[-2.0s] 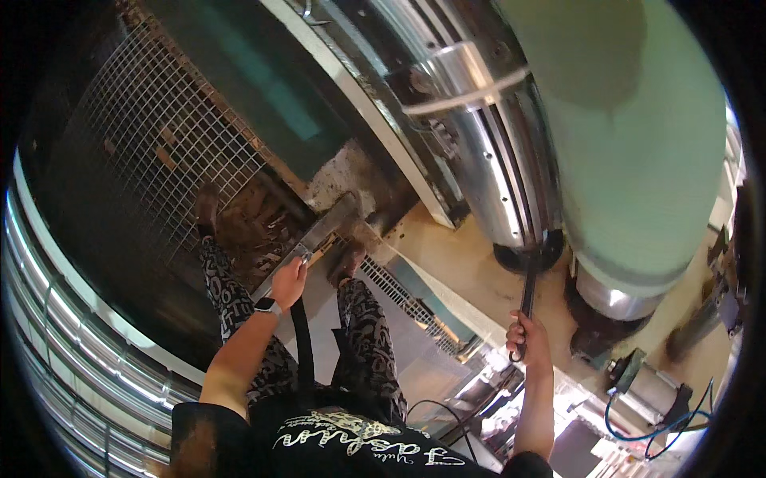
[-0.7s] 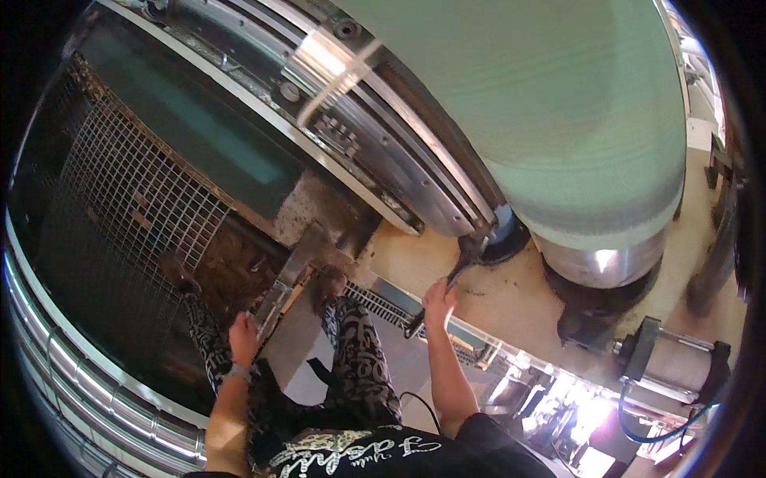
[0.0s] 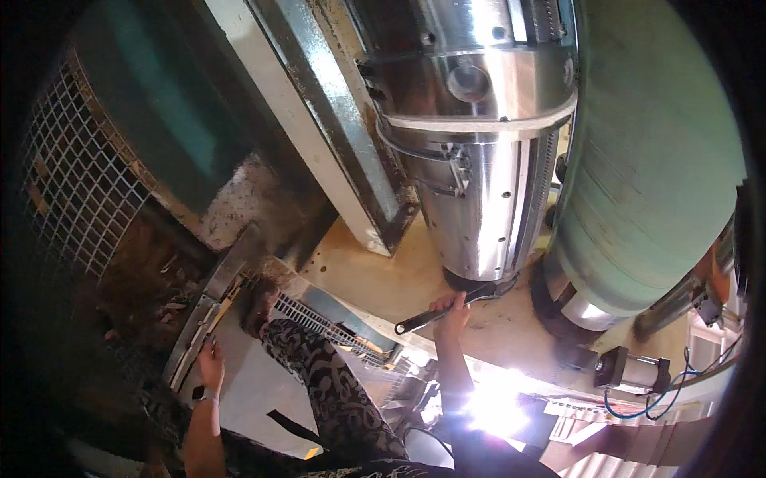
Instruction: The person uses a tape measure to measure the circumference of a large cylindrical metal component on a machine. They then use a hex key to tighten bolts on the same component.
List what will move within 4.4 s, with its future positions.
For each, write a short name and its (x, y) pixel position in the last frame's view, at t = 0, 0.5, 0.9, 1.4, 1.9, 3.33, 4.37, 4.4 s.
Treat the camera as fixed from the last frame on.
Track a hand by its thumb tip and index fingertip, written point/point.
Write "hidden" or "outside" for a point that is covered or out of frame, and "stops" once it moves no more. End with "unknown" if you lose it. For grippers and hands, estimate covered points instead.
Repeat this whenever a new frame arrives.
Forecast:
large black wrench: (449, 308) (455, 316) (462, 317) (453, 320) (514, 339) (426, 303) (459, 320) (460, 321)
silver hex key: (213, 342) (213, 347) (205, 352) (219, 358) (238, 379) hidden hidden hidden
left hand: (218, 346)/(215, 342) (215, 350)/(217, 352) (208, 353)/(210, 356) (223, 362)/(219, 367) (244, 388)/(236, 389) (201, 341)/(197, 345) stops
right hand: (464, 291)/(454, 299) (473, 297)/(463, 304) (469, 304)/(462, 313) (431, 325)/(423, 340) (516, 355)/(506, 365) (423, 292)/(412, 311) (443, 323)/(434, 339) (444, 323)/(435, 339)

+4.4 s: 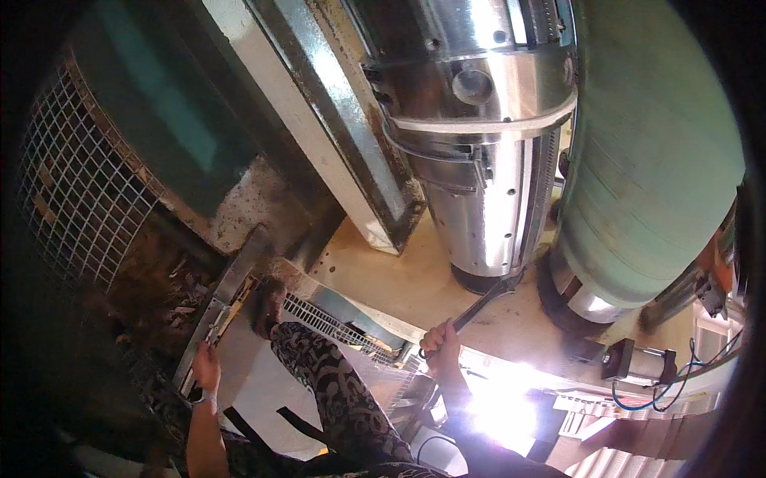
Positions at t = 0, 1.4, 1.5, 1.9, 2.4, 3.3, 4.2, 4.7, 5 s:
large black wrench: (468, 315) (496, 332) (496, 334) (496, 332) (496, 333) (478, 338) (245, 9) hidden hidden
silver hex key: hidden hidden hidden hidden hidden hidden hidden (285, 378) (459, 369)
left hand: (212, 345)/(209, 342) (205, 345)/(206, 350) (205, 345)/(207, 350) (201, 342)/(199, 337) (201, 343)/(204, 348) (197, 356)/(201, 354) (150, 369)/(156, 373) (289, 387)/(273, 380) (459, 378)/(453, 361)
right hand: (452, 318)/(444, 334) (498, 345)/(487, 368) (491, 350)/(487, 369) (495, 345)/(487, 368) (503, 342)/(488, 367) (477, 358)/(457, 379) (246, 16)/(232, 19) (296, 388)/(294, 378) (461, 378)/(454, 375)

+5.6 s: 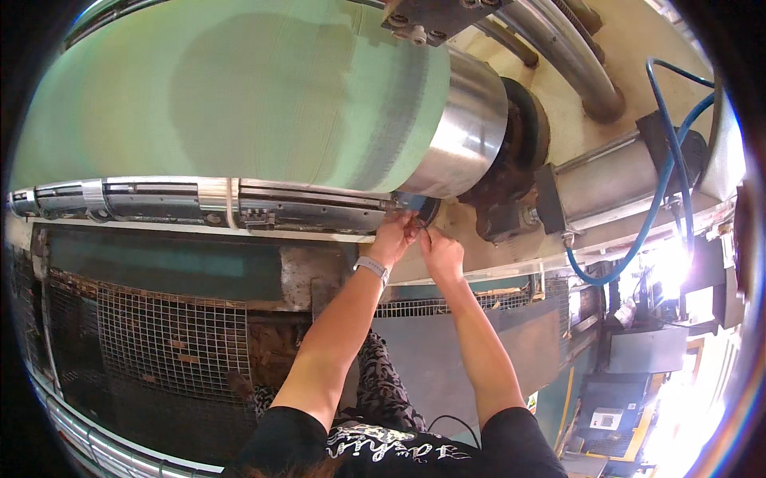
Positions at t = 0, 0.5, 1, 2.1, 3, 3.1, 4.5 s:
right hand: (422, 232)/(430, 240) (422, 227)/(431, 235) (420, 222)/(430, 231) (431, 221)/(424, 234) (417, 229)/(429, 225) (416, 225)/(426, 223) (428, 214)/(425, 230)

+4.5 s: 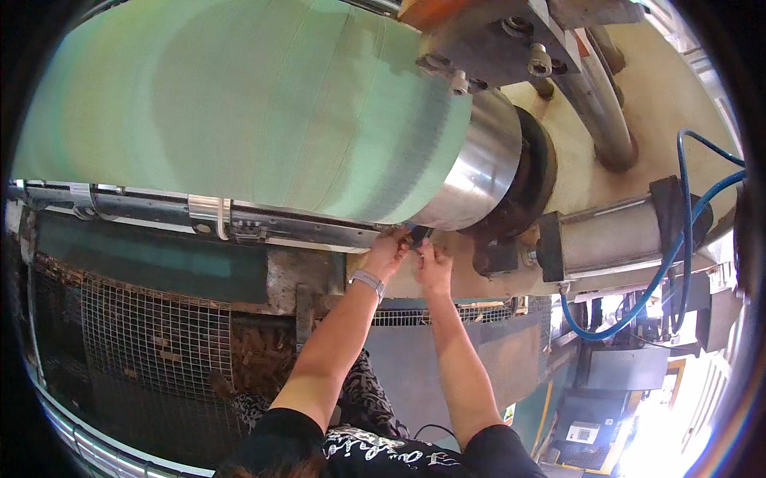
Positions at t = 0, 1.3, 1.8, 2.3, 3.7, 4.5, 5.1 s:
silver hex key: (413, 245) (394, 230) hidden hidden hidden (405, 423) (397, 423)
left hand: (404, 226)/(405, 230) (255, 318)/(262, 328) (302, 371)/(301, 371) (327, 396)/(331, 384) (321, 390)/(323, 384) (334, 404)/(345, 403) (340, 401)/(341, 399)
right hand: (424, 238)/(419, 253) (394, 227)/(384, 236) (358, 338)/(365, 321) (346, 420)/(335, 408) (365, 447)/(354, 443) (369, 430)/(372, 427) (368, 424)/(367, 415)

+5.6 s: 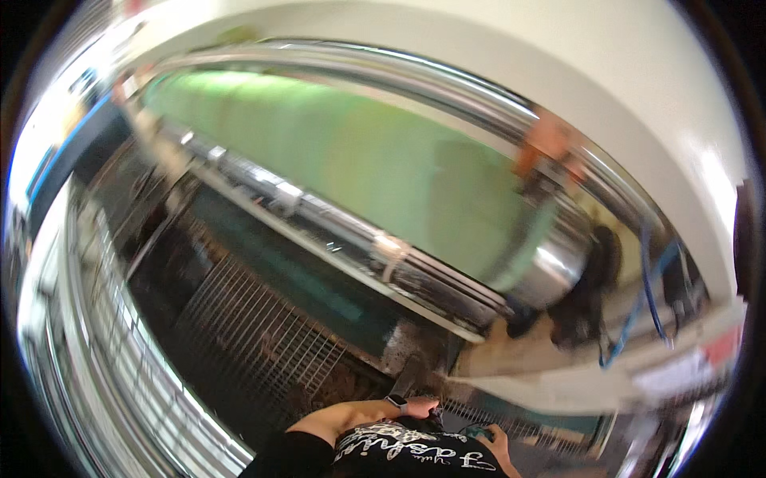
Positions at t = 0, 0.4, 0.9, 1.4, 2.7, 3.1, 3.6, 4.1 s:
silver hex key: hidden hidden hidden (181, 241) (216, 189) (218, 202) (239, 202) (240, 193)
green tape measure: (482, 434) (347, 349) (214, 324) (179, 250) (171, 189) (177, 174) (199, 177) (196, 161)
left hand: (429, 410)/(435, 405) (333, 339)/(346, 335) (203, 313)/(213, 317) (179, 247)/(185, 247) (170, 184)/(170, 187) (180, 173)/(179, 174) (201, 179)/(201, 178) (200, 161)/(199, 161)
right hand: (476, 435)/(481, 432) (340, 357)/(347, 342) (272, 328)/(271, 336) (176, 243)/(179, 250) (215, 190)/(215, 191) (218, 199)/(217, 202) (235, 195)/(238, 193) (232, 185)/(233, 186)

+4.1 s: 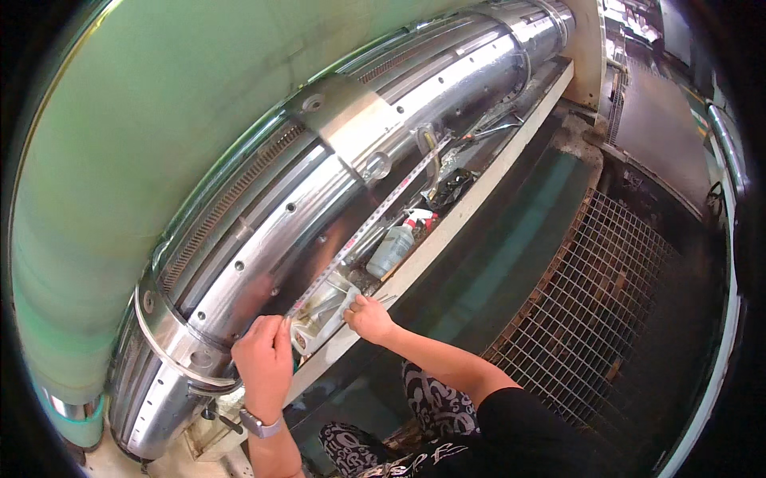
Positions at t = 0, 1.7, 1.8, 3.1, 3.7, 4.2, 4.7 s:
silver hex key: (381, 299) (362, 308) (361, 307) hidden hidden (468, 244) hidden
green tape measure: (278, 341) (222, 418) (222, 420) (199, 434) stops
left hand: (286, 324)/(283, 330) (213, 393)/(211, 393) (213, 394)/(211, 393) (193, 412)/(191, 414) (188, 416)/(188, 419) stops
right hand: (352, 322)/(353, 320) (368, 307)/(364, 303) (368, 307)/(364, 303) (340, 280)/(340, 274) (355, 276)/(352, 269) (437, 252)/(428, 240) (354, 302)/(348, 295)

